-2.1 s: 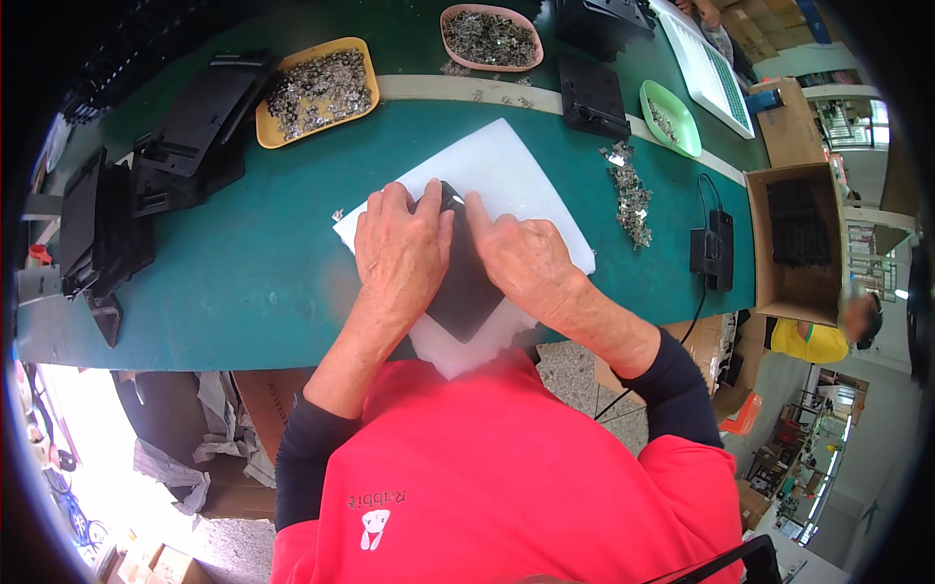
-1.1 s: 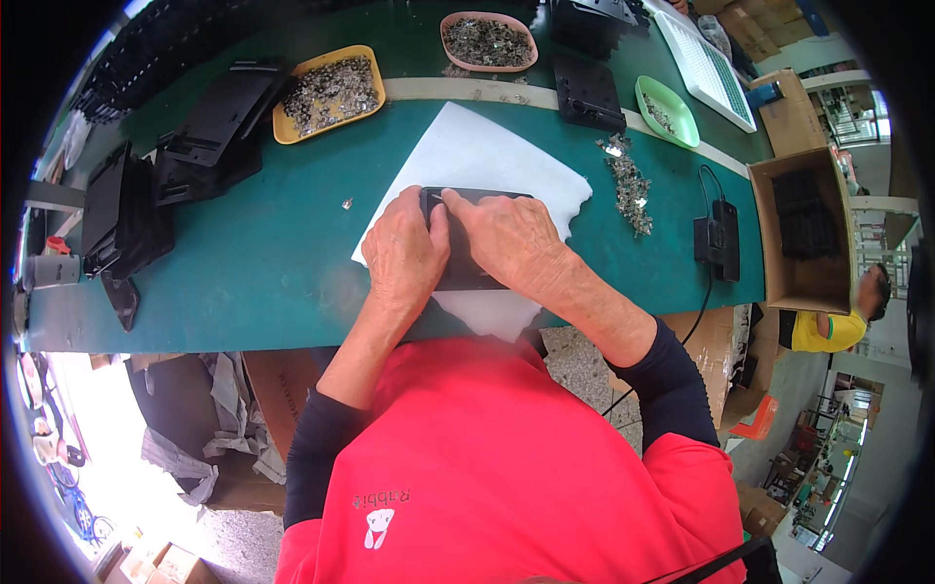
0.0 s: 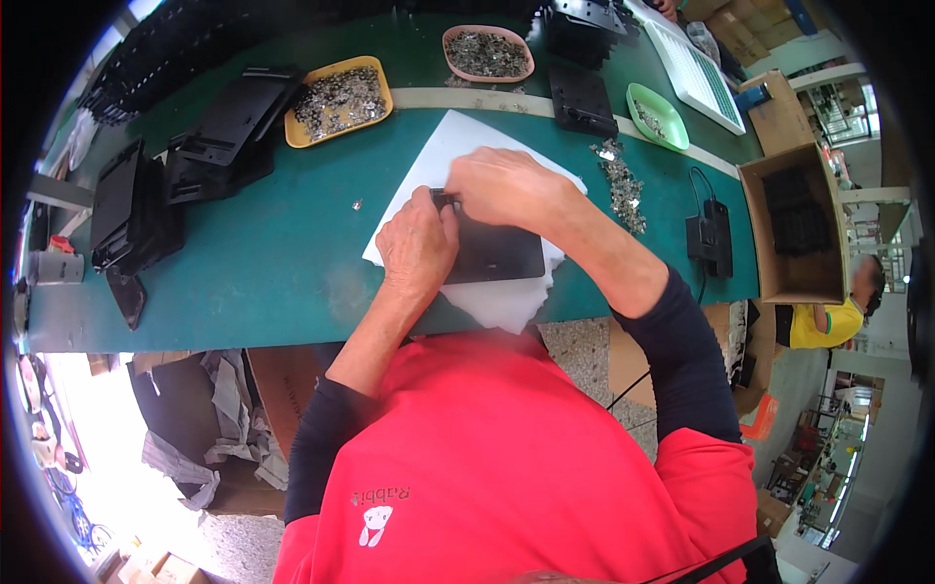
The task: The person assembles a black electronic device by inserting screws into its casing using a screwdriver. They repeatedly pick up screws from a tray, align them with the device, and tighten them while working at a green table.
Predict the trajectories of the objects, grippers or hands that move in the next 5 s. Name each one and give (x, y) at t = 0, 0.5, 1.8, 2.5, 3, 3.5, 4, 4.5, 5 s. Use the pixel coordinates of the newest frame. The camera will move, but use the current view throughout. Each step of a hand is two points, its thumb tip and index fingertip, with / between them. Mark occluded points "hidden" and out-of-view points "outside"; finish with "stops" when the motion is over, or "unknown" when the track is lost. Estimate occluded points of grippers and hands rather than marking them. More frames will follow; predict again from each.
black plastic casing: (485, 239) (483, 241) (487, 239) (489, 260) (483, 227) stops
yellow-handled screwdriver: (451, 200) (458, 199) hidden (513, 200) (535, 202) (466, 96) (506, 87) (513, 98) (435, 85)
left hand: (446, 209)/(427, 203) (445, 211)/(424, 207) (449, 208)/(428, 207) (429, 188)/(424, 177) (349, 129)/(352, 123) (373, 146)/(375, 147) (356, 211)/(352, 203) (353, 219)/(352, 210) (348, 227)/(351, 220)
right hand: (474, 191)/(466, 195) (493, 211)/(474, 205) (467, 198)/(464, 196) (507, 223)/(510, 227) (520, 202)/(527, 207) (476, 105)/(472, 103) (502, 93)/(500, 97) (522, 110)/(520, 112) (458, 86)/(452, 87)

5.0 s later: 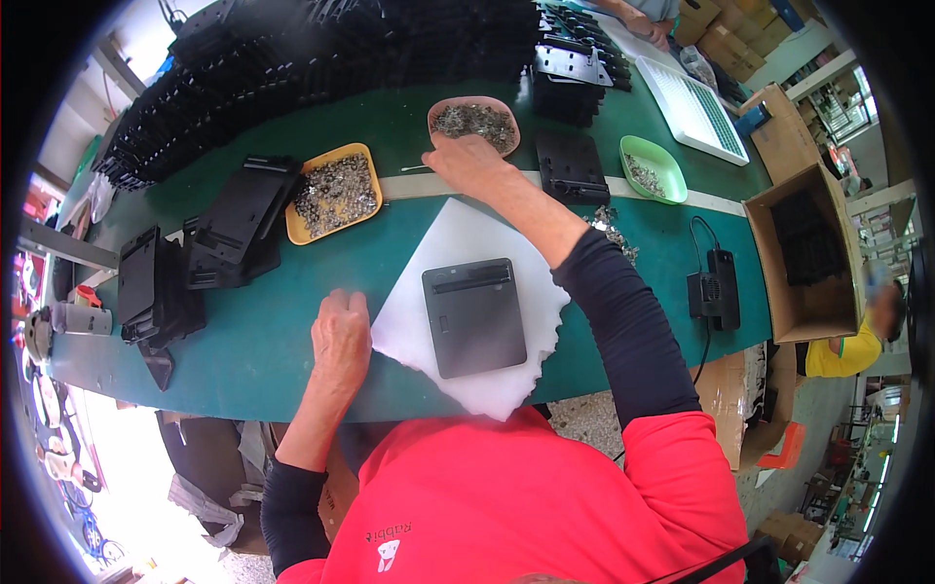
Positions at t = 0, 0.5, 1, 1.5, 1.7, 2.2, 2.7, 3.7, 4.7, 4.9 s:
black plastic casing: (473, 317) (473, 317) (473, 317) (473, 320) (473, 321) (473, 318) (464, 330) (440, 322) stops
yellow-handled screwdriver: (427, 166) (461, 175) (517, 205) (526, 227) (521, 233) (512, 247) (535, 276) (477, 295) (483, 281) (487, 272)
white foam sheet: (470, 308) (470, 308) (470, 308) (470, 308) (470, 308) (470, 308) (466, 323) (453, 323) stops
left hand: (353, 316)/(355, 309) (356, 309)/(360, 293) (410, 298)/(416, 295) (414, 302)/(420, 293) (418, 298)/(424, 285) (428, 317)/(432, 307) (437, 296)/(441, 288) (431, 288)/(426, 271) (418, 285)/(412, 268) (416, 285)/(408, 270)
right hand: (449, 166)/(444, 166) (474, 181)/(479, 181) (519, 214)/(527, 209) (525, 237)/(523, 227) (523, 242)/(521, 233) (501, 253)/(504, 253) (520, 288)/(521, 287) (490, 304)/(485, 297) (490, 298)/(489, 284) (486, 293)/(494, 285)

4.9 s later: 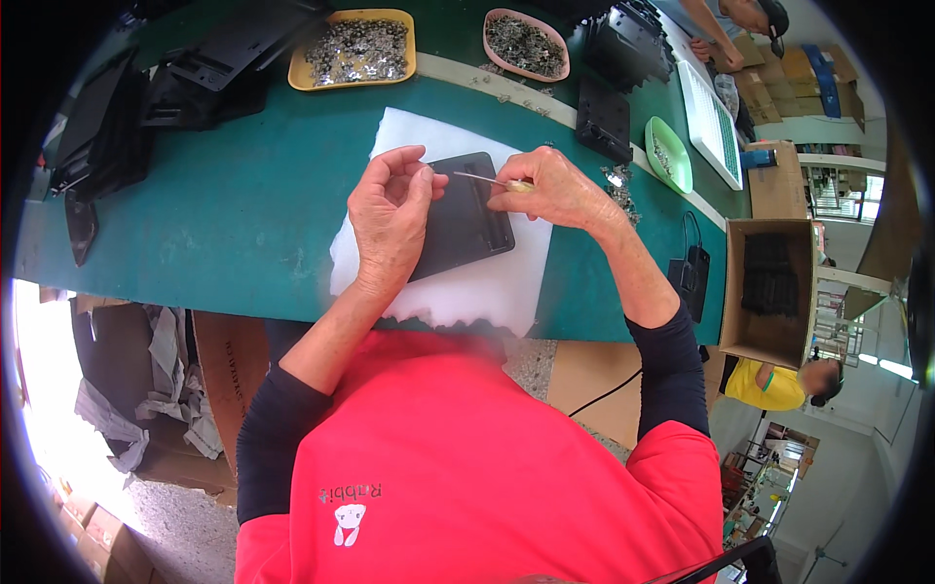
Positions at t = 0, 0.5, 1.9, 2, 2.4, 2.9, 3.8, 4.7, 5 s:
black plastic casing: (459, 218) (459, 218) (459, 218) (459, 218) (451, 216) (449, 216) (442, 209) stops
yellow-handled screwdriver: (503, 182) (511, 190) (524, 178) (517, 183) (505, 184) (500, 186) (507, 187) (517, 211) (503, 218)
small metal clip: (438, 175) (442, 173) (479, 191) (473, 190) hidden hidden hidden hidden hidden
left hand: (428, 169)/(422, 151) (436, 171)/(437, 155) (471, 200)/(469, 191) (467, 197)/(464, 193) (434, 160)/(430, 154) (445, 163)/(443, 157) (457, 205)/(457, 163) (458, 215)/(459, 171) (468, 248)/(484, 214)
right hand: (495, 204)/(504, 198) (486, 202)/(501, 201) (492, 186)/(484, 193) (483, 189)/(477, 196) (488, 196)/(497, 189) (478, 201)/(491, 191) (487, 199)/(492, 194) (524, 222)/(516, 207) (521, 244)/(511, 221)

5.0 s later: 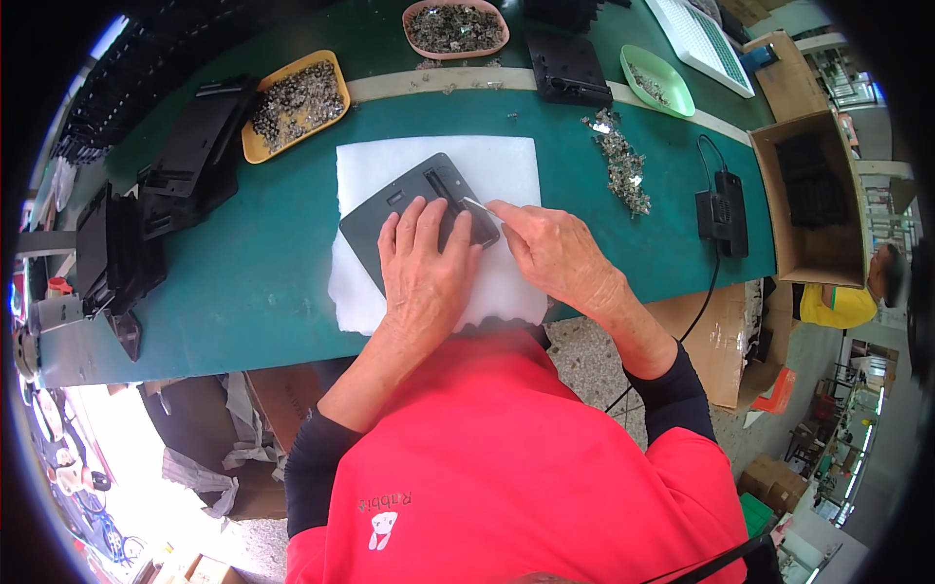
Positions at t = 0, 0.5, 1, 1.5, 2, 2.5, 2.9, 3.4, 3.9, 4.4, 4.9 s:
yellow-handled screwdriver: (489, 209) (488, 211) (484, 211) (486, 202) (452, 180) (443, 179) (466, 168) (490, 157) (485, 158) (488, 180) (492, 205)
left hand: (464, 249)/(465, 213) (471, 251)/(470, 213) (473, 254)/(472, 219) (476, 249)/(469, 210) (472, 247)/(455, 206) (476, 251)/(461, 208) (470, 241)/(449, 192) (426, 202)/(393, 176) (417, 190)/(389, 152) (395, 190)/(395, 178) (437, 273)/(437, 238)
right hand: (516, 230)/(500, 209) (514, 232)/(497, 206) (502, 243)/(502, 222) (514, 221)/(507, 213) (469, 209)/(461, 173) (457, 202)/(467, 201) (447, 173)/(447, 172) (501, 179)/(496, 162) (500, 180)/(493, 163) (504, 181)/(497, 164) (498, 214)/(497, 210)

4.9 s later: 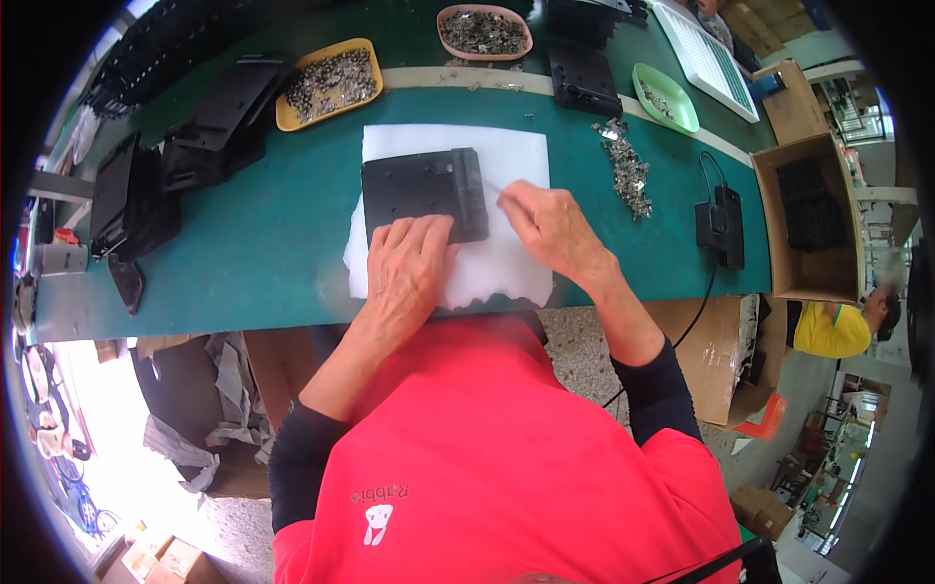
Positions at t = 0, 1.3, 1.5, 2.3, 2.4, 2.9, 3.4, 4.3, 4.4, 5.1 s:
black plastic casing: (424, 197) (424, 197) (424, 198) (422, 201) (424, 201) (426, 203) (424, 202) (508, 133) (550, 92) (583, 70)
yellow-handled screwdriver: (503, 193) (556, 167) (536, 193) (512, 163) (516, 146) (485, 99) (520, 137) (597, 159) (625, 134) (628, 104)
left hand: (445, 252)/(449, 217) (466, 240)/(461, 200) (465, 244)/(461, 199) (471, 244)/(468, 196) (473, 242)/(474, 191) (481, 239)/(477, 187) (479, 235)/(477, 188) (410, 131)/(435, 112) (424, 144)/(437, 132) (255, 128)/(239, 105)
right hand: (508, 201)/(507, 198) (529, 177)/(517, 172) (518, 195)/(515, 180) (475, 184)/(483, 169) (480, 166)/(489, 162) (459, 121)/(467, 131) (483, 147)/(482, 147) (571, 146)/(559, 134) (597, 121)/(595, 109) (607, 95)/(615, 97)

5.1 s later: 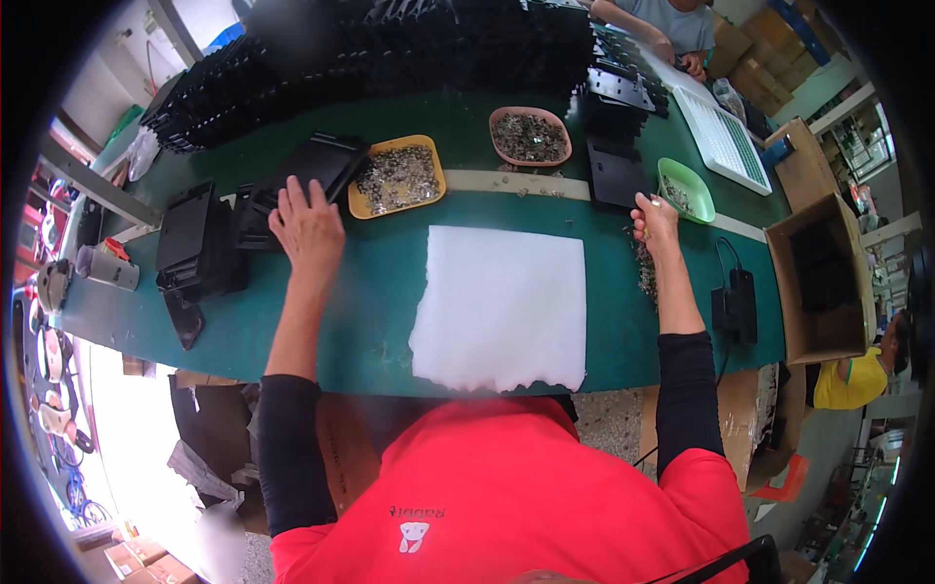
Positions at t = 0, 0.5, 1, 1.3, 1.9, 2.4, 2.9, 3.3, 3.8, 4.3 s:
black plastic casing: (311, 175) (316, 177) (489, 284) (494, 296) (471, 296) (498, 305) (494, 297) (488, 291) (488, 291) (494, 296)
yellow-handled screwdriver: (654, 200) (672, 238) (615, 215) (624, 218) (611, 215) (612, 237) (555, 278) (532, 293) (546, 266) (543, 231)
white foam sheet: (501, 308) (501, 308) (501, 308) (501, 308) (500, 307) (518, 324) (505, 325) (496, 322) stops
left hand: (328, 206)/(315, 181) (281, 188)/(280, 173) (462, 309)/(475, 290) (487, 356)/(499, 335) (437, 337)/(436, 310) (461, 316)/(451, 271) (452, 280)/(476, 248) (503, 294)/(507, 294) (502, 280)/(511, 280) (512, 301)/(487, 254)
right hand: (636, 193)/(643, 193) (653, 231)/(649, 233) (620, 223)/(625, 223) (628, 224)/(633, 224) (613, 223)/(619, 222) (599, 241)/(596, 237) (536, 281)/(530, 274) (510, 293)/(505, 283) (516, 277)/(510, 270) (528, 249)/(526, 249)

